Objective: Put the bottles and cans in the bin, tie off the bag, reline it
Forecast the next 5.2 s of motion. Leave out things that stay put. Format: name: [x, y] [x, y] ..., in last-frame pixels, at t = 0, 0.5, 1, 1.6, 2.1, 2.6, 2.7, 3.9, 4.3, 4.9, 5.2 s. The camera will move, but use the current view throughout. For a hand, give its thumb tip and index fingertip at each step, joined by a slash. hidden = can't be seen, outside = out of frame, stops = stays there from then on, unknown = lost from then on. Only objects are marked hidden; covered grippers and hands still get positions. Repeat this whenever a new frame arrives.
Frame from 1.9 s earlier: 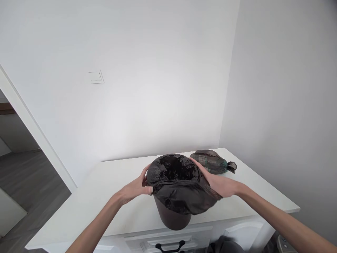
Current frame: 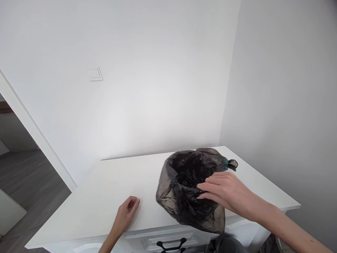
small brown bin: [194, 191] [243, 182] stops
black bin liner: [192, 188] [247, 175] stops
translucent dark plastic bag: [216, 157] [216, 157] [216, 157] [216, 157] [216, 157] [216, 157] [216, 157] hidden hidden [172, 172] [167, 174]
right hand: [200, 195]/[202, 196] [251, 179]/[246, 168] [195, 186]/[195, 192] [198, 183]/[197, 188] stops

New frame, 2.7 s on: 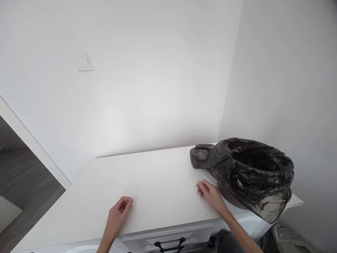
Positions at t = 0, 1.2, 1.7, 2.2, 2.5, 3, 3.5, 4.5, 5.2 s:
translucent dark plastic bag: [200, 157] hidden hidden [178, 173] [173, 178] [171, 174] [170, 180] [169, 191] [164, 190]
left hand: [133, 199]/[132, 204] [132, 202]/[132, 207] [133, 201]/[132, 207] [133, 201]/[132, 207] [133, 202]/[132, 207] [160, 193]/[163, 185] [155, 189]/[149, 179] [137, 205]/[128, 201] [135, 200]/[135, 204]

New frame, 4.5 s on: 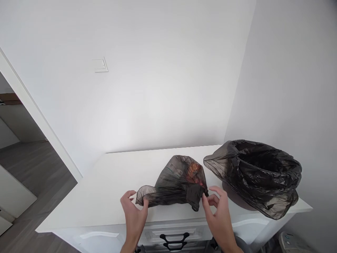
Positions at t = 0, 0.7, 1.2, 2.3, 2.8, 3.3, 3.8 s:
translucent dark plastic bag: [176, 184] [172, 181] [168, 196] [167, 197] [162, 197] stops
clear bottle with teal cap: hidden hidden hidden [155, 188] [115, 167] [117, 168] [118, 165]
left hand: [146, 196]/[138, 192] [146, 189]/[146, 193] [158, 209]/[160, 210] [150, 192]/[147, 186] [115, 155]/[110, 159] [120, 154]/[113, 159] [126, 166]/[121, 163]

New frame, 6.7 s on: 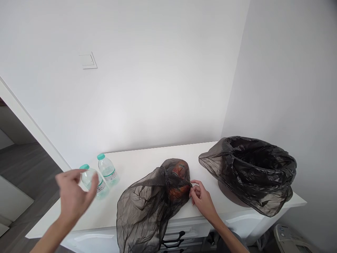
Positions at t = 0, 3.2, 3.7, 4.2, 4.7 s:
translucent dark plastic bag: [153, 202] [159, 199] [161, 193] [162, 197] [154, 207]
orange soda can: [179, 172] [179, 172] [176, 176] [174, 179] [118, 190]
right hand: [191, 188]/[190, 184] [190, 190]/[187, 190] [189, 194]/[188, 197] [188, 193]/[182, 191] [188, 194]/[182, 192]

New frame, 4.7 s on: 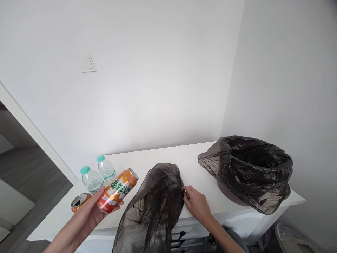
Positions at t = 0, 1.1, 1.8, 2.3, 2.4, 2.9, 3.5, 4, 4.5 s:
translucent dark plastic bag: [154, 207] [156, 204] [157, 203] [157, 202] [157, 202] [158, 213] [142, 195] [163, 211] [162, 209]
orange soda can: [118, 190] hidden [104, 194] stops
right hand: [187, 194]/[181, 193] [188, 194]/[182, 193] [188, 194]/[183, 193] [188, 194]/[183, 193] [188, 194]/[182, 193] [188, 199]/[184, 199] [191, 172]/[194, 174] [192, 189]/[190, 172] [184, 209]/[180, 190]

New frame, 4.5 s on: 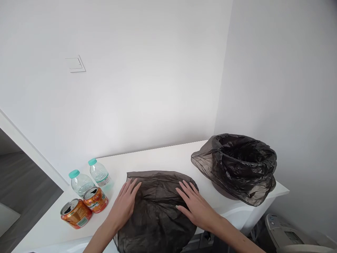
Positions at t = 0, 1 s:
translucent dark plastic bag: [157, 209] [157, 198]
left hand: [138, 197]/[143, 185] [128, 199]/[131, 200]
right hand: [179, 208]/[175, 189] [192, 189]/[190, 186]

